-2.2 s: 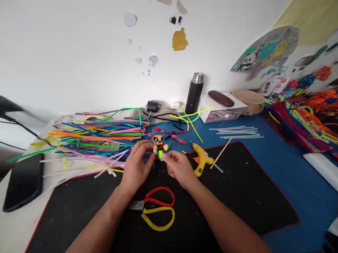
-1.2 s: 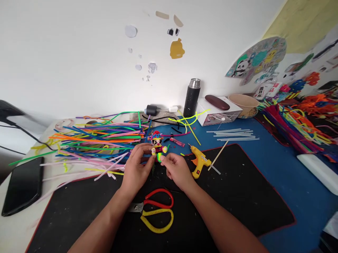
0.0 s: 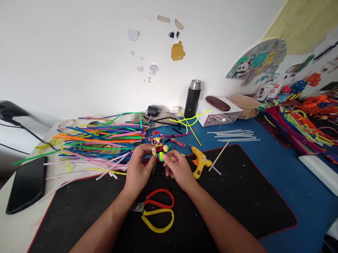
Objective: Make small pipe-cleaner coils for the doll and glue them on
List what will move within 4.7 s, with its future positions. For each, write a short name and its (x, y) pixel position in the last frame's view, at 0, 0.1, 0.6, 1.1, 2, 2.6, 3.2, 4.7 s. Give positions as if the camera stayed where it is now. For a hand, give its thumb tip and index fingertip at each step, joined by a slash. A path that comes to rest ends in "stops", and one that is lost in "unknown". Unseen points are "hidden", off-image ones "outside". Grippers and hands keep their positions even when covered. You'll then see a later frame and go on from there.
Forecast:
colorful pipe-cleaner doll: (158, 147) (158, 146) (160, 147) (160, 148) (159, 147) (158, 147) (148, 142) (153, 144)
small green and yellow coil: (161, 157) (161, 156) (162, 157) (162, 157) (161, 159) (160, 158) (151, 153) (155, 155)
left hand: (156, 154)/(155, 150) (156, 154)/(154, 150) (159, 155)/(156, 150) (160, 156)/(156, 149) (161, 156)/(156, 149) (160, 155)/(155, 149) (151, 149)/(146, 145) (156, 152)/(150, 147)
right hand: (162, 154)/(165, 159) (161, 155)/(165, 158) (161, 155)/(164, 156) (161, 155)/(164, 156) (161, 156)/(163, 158) (161, 156)/(163, 158) (162, 158)/(161, 159) (159, 161)/(158, 163)

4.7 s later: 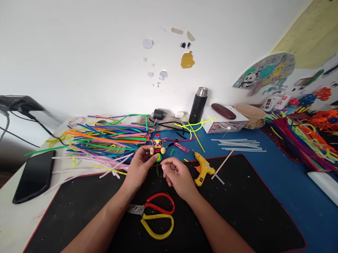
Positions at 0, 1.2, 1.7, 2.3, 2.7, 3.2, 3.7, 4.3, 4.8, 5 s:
colorful pipe-cleaner doll: (157, 147) (165, 152) (164, 152) (165, 152) (165, 152) (165, 152) (165, 153) (156, 147) stops
small green and yellow coil: (159, 157) (165, 163) (164, 163) (164, 164) (164, 164) (164, 164) (164, 164) (156, 155) stops
left hand: (160, 154)/(154, 149) (165, 160)/(161, 154) (165, 160)/(160, 153) (165, 160)/(161, 154) (167, 161)/(161, 154) (166, 160)/(162, 154) (166, 161)/(161, 153) (156, 152)/(151, 148) (155, 151)/(150, 148) (158, 153)/(152, 148)
right hand: (162, 164)/(161, 166) (165, 160)/(170, 166) stops

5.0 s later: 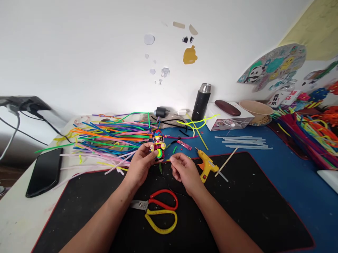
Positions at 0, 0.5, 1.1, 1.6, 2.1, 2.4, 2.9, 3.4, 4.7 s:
colorful pipe-cleaner doll: (158, 145) (162, 146) (166, 149) (162, 147) (167, 148) (169, 148) (168, 150) stops
small green and yellow coil: (160, 154) (163, 157) (167, 159) (169, 157) (169, 157) (170, 158) (169, 158) (169, 159) (168, 164)
left hand: (161, 150)/(155, 146) (164, 153)/(158, 148) (167, 157)/(162, 151) (163, 153)/(158, 148) (167, 153)/(163, 149) (169, 156)/(166, 151) (162, 153)/(163, 146) (170, 160)/(168, 160) (171, 162)/(167, 163)

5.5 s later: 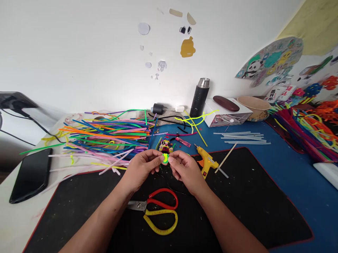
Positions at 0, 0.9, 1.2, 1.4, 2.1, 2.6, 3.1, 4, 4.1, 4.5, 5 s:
left hand: (168, 159)/(164, 159) (169, 158)/(166, 155) (168, 158)/(166, 154) (169, 160)/(169, 154) (169, 160)/(168, 154) (168, 159)/(168, 158) (161, 151)/(156, 157) (169, 160)/(168, 158) (168, 159)/(167, 157) stops

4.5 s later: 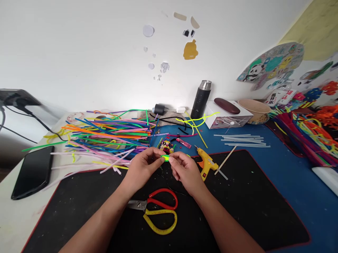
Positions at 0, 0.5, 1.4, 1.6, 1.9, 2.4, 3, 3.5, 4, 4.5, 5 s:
small green and yellow coil: (166, 158) (167, 159) (185, 138) (185, 137) (185, 138) (188, 138) (192, 139) stops
yellow pipe cleaner: (118, 166) (118, 166) (118, 166) (118, 166) (118, 166) (118, 166) (138, 173) (144, 147) (149, 142) (160, 151) (145, 144)
left hand: (168, 158)/(166, 156) (169, 158)/(167, 158) (119, 130)/(119, 132) (115, 129)/(115, 131) (107, 128)/(110, 129) (139, 147)/(136, 151) (134, 172)/(135, 175) (148, 149)/(143, 153) (149, 145)/(146, 148) (158, 156)/(157, 153) (125, 139)/(130, 135)
right hand: (169, 156)/(168, 160) (169, 156)/(169, 161) (188, 136)/(188, 140) (190, 135)/(189, 139) (190, 135)/(188, 138) (184, 137)/(182, 140) (156, 175)/(151, 176) (157, 172)/(152, 172) (162, 140)/(159, 142) (163, 147)/(161, 151) (173, 141)/(172, 147)

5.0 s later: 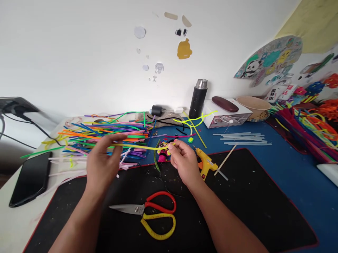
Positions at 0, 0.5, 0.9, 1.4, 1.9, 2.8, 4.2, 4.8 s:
yellow pipe cleaner: (138, 147) (154, 154) (154, 154) (154, 156) (153, 155) (152, 154) (136, 185) (150, 157)
left hand: (120, 143)/(126, 138) (156, 158)/(158, 153) (151, 156)/(155, 156) (152, 157)/(154, 157) (154, 157)/(154, 157) (148, 154)/(152, 155) (152, 157)/(156, 161) (151, 157)/(154, 158)
right hand: (168, 143)/(168, 149) (161, 148)/(161, 153) (159, 153)/(157, 154) (158, 157)/(155, 160) (159, 156)/(155, 156) (156, 153)/(156, 165) (156, 155)/(155, 162) (153, 157)/(153, 166)

